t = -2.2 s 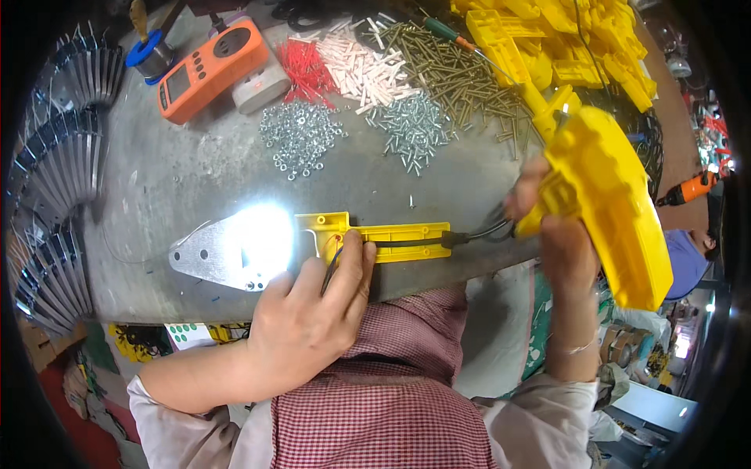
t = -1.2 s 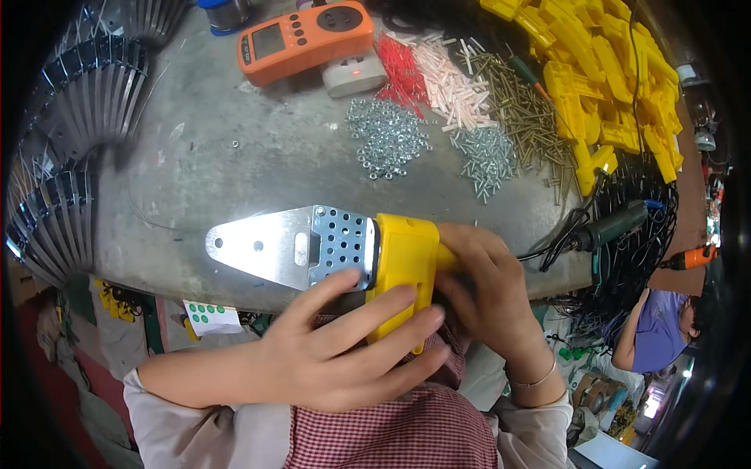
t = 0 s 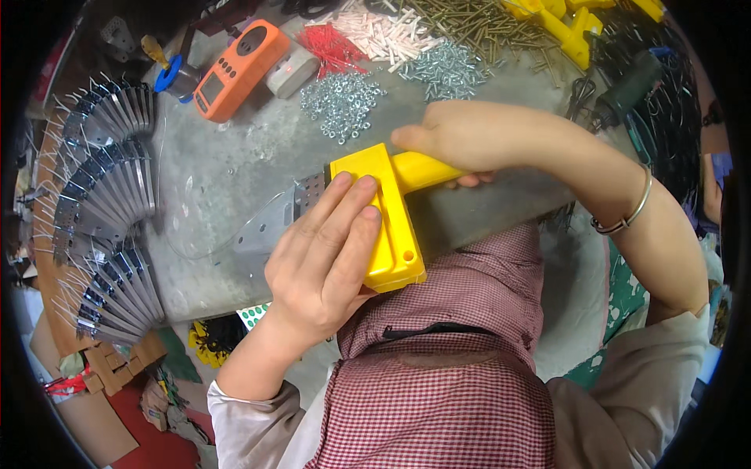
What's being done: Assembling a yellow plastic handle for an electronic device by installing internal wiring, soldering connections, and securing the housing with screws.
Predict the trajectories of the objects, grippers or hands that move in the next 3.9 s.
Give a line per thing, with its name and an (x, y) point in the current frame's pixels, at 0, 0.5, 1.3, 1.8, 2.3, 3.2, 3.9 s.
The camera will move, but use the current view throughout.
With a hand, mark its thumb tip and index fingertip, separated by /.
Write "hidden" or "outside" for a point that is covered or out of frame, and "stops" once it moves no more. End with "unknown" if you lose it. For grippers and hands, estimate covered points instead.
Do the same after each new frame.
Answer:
metal heating plate with yellow handle and cord: (307, 199) (271, 215) (288, 202) (327, 206) (347, 202) (365, 212) (360, 210)
yellow plastic housing cover: (385, 205) (394, 202) (398, 202) (399, 221) (412, 208) (423, 204) (418, 202)
small bunch of silver screws: hidden hidden hidden (455, 83) (465, 66) (404, 154) (496, 132)
left hand: (392, 250)/(373, 205) (391, 238)/(371, 181) (393, 253)/(385, 194) (410, 299)/(422, 246) (438, 275)/(439, 252) (450, 274)/(459, 258) (445, 280)/(452, 261)
right hand: (394, 142)/(449, 174) (447, 226)/(467, 213) (528, 240)/(538, 242) (471, 100)/(469, 79) (468, 71)/(462, 65) (420, 164)/(408, 157) (499, 150)/(486, 142)

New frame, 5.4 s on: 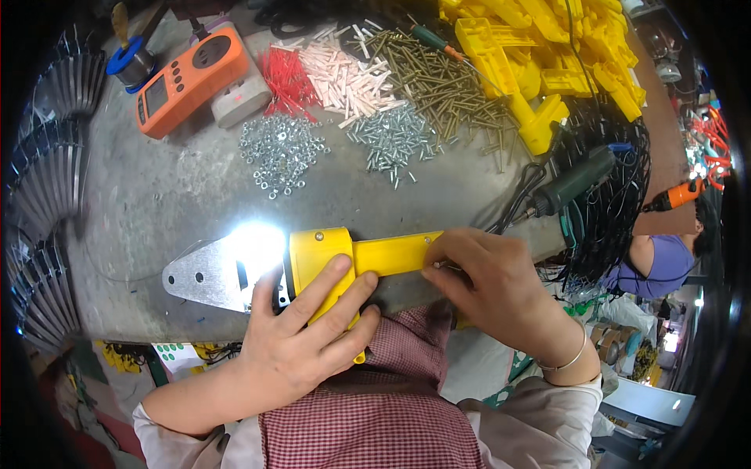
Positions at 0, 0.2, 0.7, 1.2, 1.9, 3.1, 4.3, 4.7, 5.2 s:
metal heating plate with yellow handle and cord: (277, 260) (278, 264) (284, 256) (280, 255) (280, 251) (273, 247) (298, 259) (307, 258) (327, 259)
yellow plastic housing cover: (329, 264) (330, 265) (335, 255) (334, 256) (336, 260) (346, 259) (313, 300) (313, 296) (324, 300)
small bunch of silver screws: (439, 265) (423, 292) (379, 360) (371, 359) hidden hidden hidden hidden hidden
left hand: (351, 341)/(358, 320) (351, 353)/(361, 321) (364, 349)/(370, 305) (360, 345)/(374, 289) (347, 359)/(382, 298) (339, 332)/(373, 273) (304, 227)/(322, 210) (300, 231)/(326, 206) (319, 238)/(364, 211)
right hand: (437, 269)/(443, 260) (447, 261)/(455, 253) (365, 371)/(365, 360) (360, 367)/(371, 354) (400, 151)/(408, 141) (500, 166)/(511, 167) (378, 265)/(397, 255) (370, 277)/(381, 268) (375, 266)/(379, 263)

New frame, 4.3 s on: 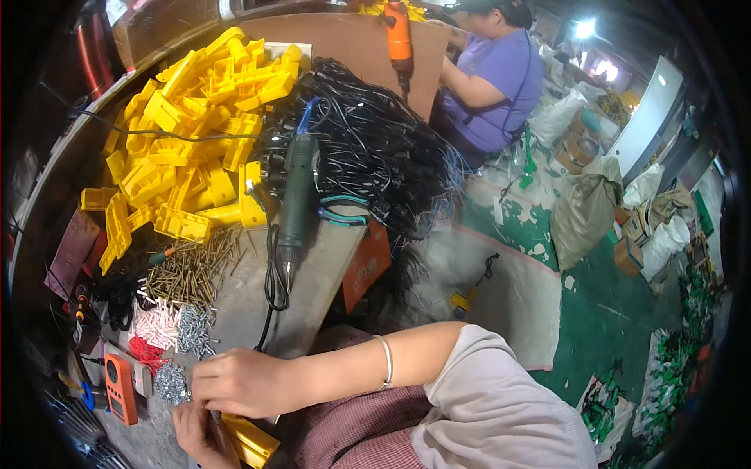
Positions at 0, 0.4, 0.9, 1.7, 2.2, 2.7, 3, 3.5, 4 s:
metal heating plate with yellow handle and cord: (218, 427) (223, 422) (226, 416) (194, 455) (193, 452) (209, 438) (219, 440) (226, 439) (229, 440)
yellow plastic housing cover: (249, 439) (249, 437) (249, 435) (247, 430) (248, 424) (250, 372) (221, 421) (229, 418) (232, 419)
dark green electric screwdriver: (299, 193) (299, 193) (299, 193) (299, 193) (299, 193) (222, 248) (161, 353) (161, 358) (190, 381)
left hand: (206, 411)/(201, 398) (208, 414)/(201, 394) (214, 410)/(212, 382) (210, 398)/(209, 381) (227, 405)/(214, 377) (258, 396)/(238, 381) (255, 392)/(241, 381) (260, 389)/(243, 378) (257, 391)/(245, 385)
right hand: (214, 408)/(211, 398) (232, 411)/(231, 404) (243, 401)/(246, 396) (242, 400)/(246, 397) (300, 240)/(317, 194) (220, 223)/(210, 204) (169, 350)/(157, 310) (151, 372)/(162, 321) (173, 338)/(187, 355)

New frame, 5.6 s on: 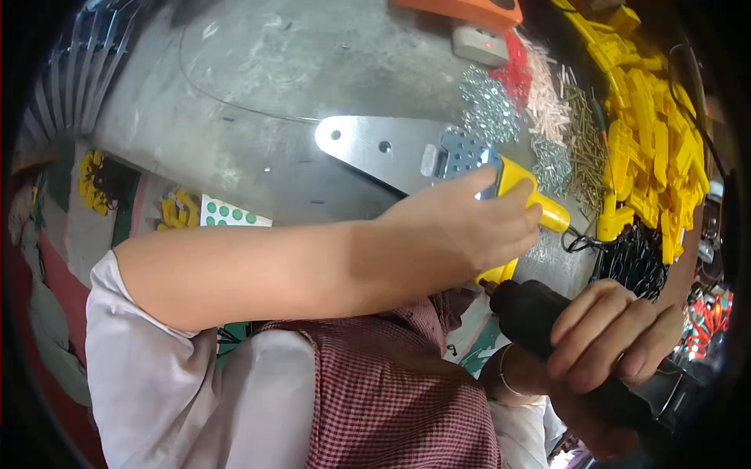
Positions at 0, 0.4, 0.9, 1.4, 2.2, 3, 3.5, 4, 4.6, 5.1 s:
metal heating plate with yellow handle and cord: (465, 158) (463, 150) (458, 172) (431, 192) (426, 217) (412, 219) (412, 218) (424, 210) stops
yellow plastic housing cover: (516, 188) (513, 177) (509, 193) (479, 222) (465, 237) (454, 235) (454, 231) (464, 236) stops
dark green electric screwdriver: (581, 352) (591, 337) (583, 344) (617, 362) (581, 262) (577, 286) (563, 282) stops
long brass bolts: hidden hidden hidden hidden (499, 254) (488, 253) (483, 250) hidden hidden hidden
left hand: (484, 247)/(529, 227) (489, 247)/(526, 226) (485, 266)/(512, 240) (458, 298)/(501, 262) (419, 251)/(462, 178) (416, 253)/(452, 180) (431, 249)/(443, 175) (429, 236)/(458, 172) (427, 158)/(441, 144) (408, 250)/(412, 237)
right hand: (634, 376)/(640, 351) (655, 367)/(669, 312) (633, 375)/(629, 356) (687, 387)/(690, 354) (624, 276)/(619, 248) (617, 296)/(613, 271) (608, 298)/(602, 272) stops

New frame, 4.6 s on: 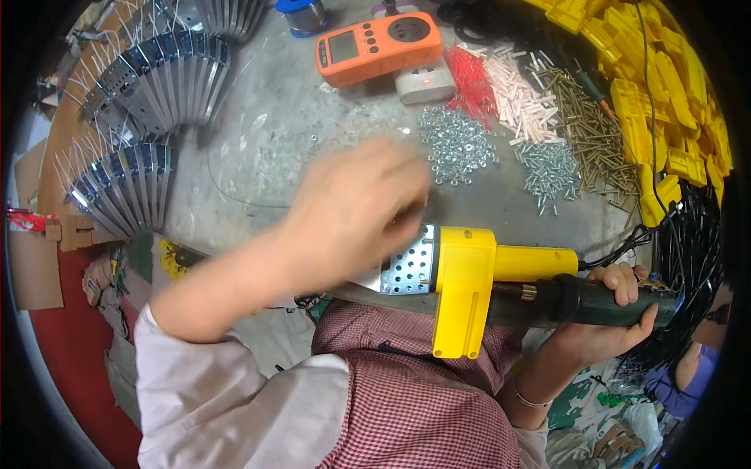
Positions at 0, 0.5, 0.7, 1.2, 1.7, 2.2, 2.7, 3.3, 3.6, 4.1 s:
metal heating plate with yellow handle and cord: (415, 264) (415, 264) (411, 251) (410, 248) (402, 248) (397, 247) (395, 250) (404, 252) (400, 266) (416, 266)
yellow plastic housing cover: (466, 276) (466, 276) (460, 276) (461, 278) (451, 275) (446, 275) (444, 277) (451, 284) stops
dark green electric screwdriver: (604, 303) (598, 304) (598, 304) (601, 302) (601, 303) (599, 307) (591, 307) (603, 307) (619, 289) (612, 276)
left hand: (404, 213)/(404, 199) (403, 297)/(399, 287) (398, 293)/(398, 285) (397, 292)/(410, 277) (388, 289)/(408, 273) (388, 289)/(398, 276) (390, 290)/(393, 279) (386, 282)/(399, 269) (413, 174)/(418, 168) (391, 262)/(392, 243)
right hand: (653, 308)/(645, 274) (655, 307)/(645, 278) (655, 306)/(644, 277) (658, 306)/(649, 270) (656, 305)/(646, 273) (655, 305)/(641, 280) (657, 308)/(643, 280) (666, 307)/(654, 269) (677, 293)/(668, 251) (666, 280)/(655, 243)

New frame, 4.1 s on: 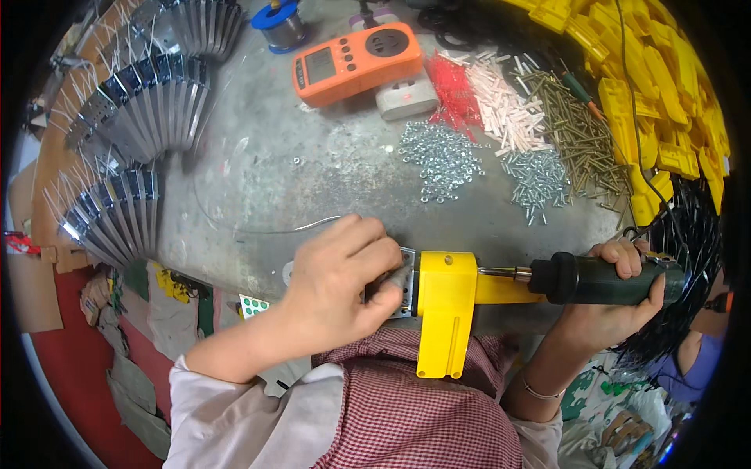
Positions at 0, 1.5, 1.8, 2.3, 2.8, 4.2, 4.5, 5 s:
metal heating plate with yellow handle and cord: (408, 281) (414, 299) (392, 283) (391, 318) (355, 312) (253, 194) stops
yellow plastic housing cover: (447, 299) (456, 305) (439, 296) (448, 326) (403, 333) (259, 167) (268, 173) (268, 173)
dark green electric screwdriver: (604, 280) (606, 283) (632, 283) (689, 257) hidden hidden (660, 278) (660, 278)
white sheet of green stickers: (255, 307) (255, 307) (255, 307) hidden hidden (284, 302) (264, 304) (263, 302)
left hand: (383, 279)/(383, 262) (399, 291)/(412, 272) (384, 281)/(387, 244) (345, 313)/(381, 316) (323, 335)/(309, 311) (283, 323)/(284, 304) (282, 317)/(283, 303) (279, 317)/(274, 303)
right hand: (660, 282)/(648, 247) (668, 270)/(651, 252) (694, 263)/(669, 228) (650, 239)/(666, 236) (674, 224)/(677, 223) (273, 198)/(266, 181) (274, 316)/(271, 305) (279, 313)/(282, 306)

